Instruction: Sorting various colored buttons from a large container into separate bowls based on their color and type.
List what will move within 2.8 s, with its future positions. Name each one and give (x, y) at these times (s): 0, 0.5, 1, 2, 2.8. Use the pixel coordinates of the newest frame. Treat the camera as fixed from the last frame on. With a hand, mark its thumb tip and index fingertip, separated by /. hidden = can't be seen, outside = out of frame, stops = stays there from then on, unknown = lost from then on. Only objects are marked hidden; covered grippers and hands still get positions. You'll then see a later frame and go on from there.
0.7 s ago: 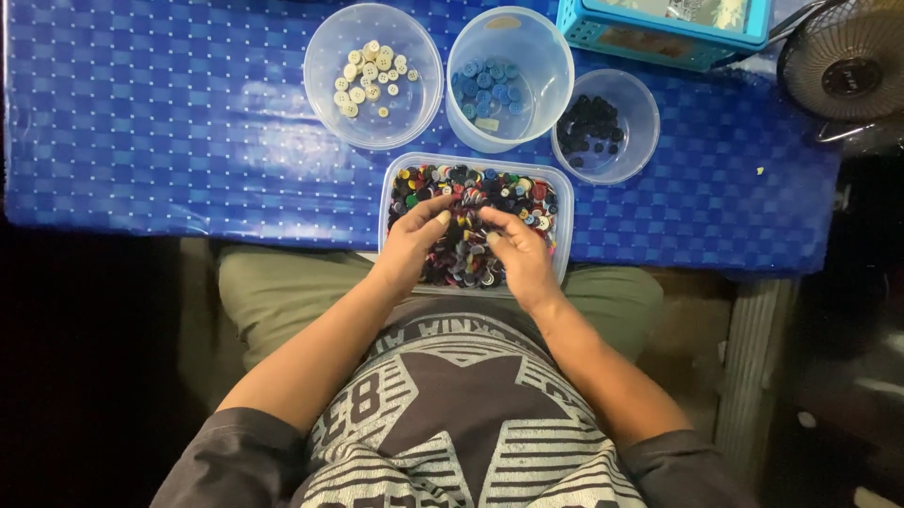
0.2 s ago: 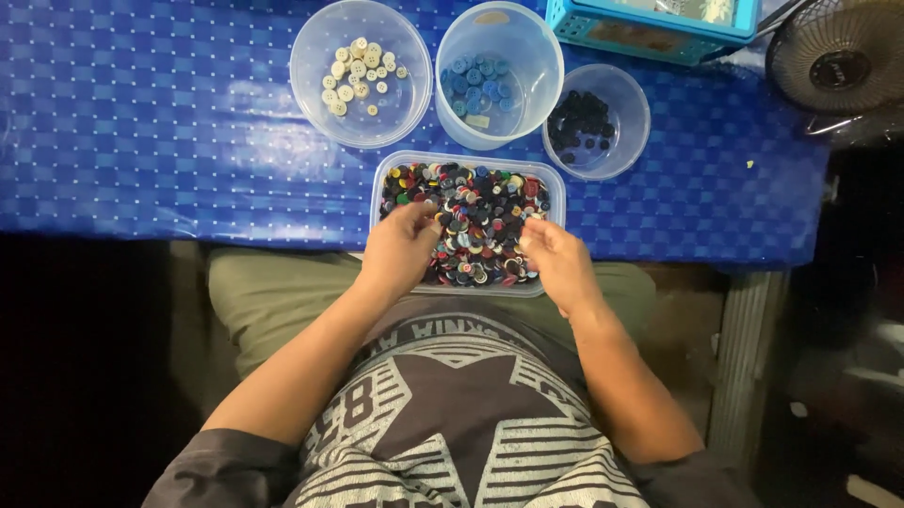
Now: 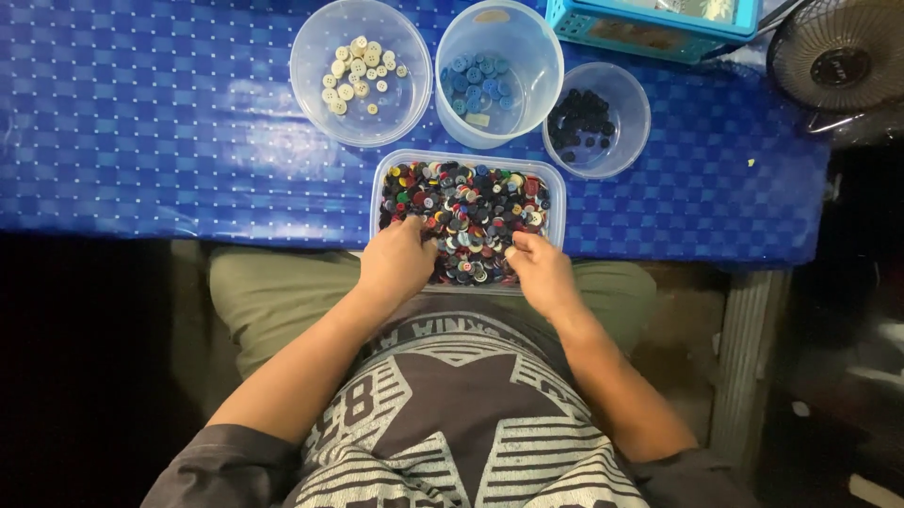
left hand: (432, 242)/(425, 231) (446, 242)/(436, 222) (439, 236)/(429, 219) (446, 199)/(431, 187) (429, 202)/(437, 197)
right hand: (509, 250)/(516, 236) (483, 248)/(496, 218) (486, 242)/(478, 211) (493, 221)/(509, 202) (468, 237)/(478, 202)

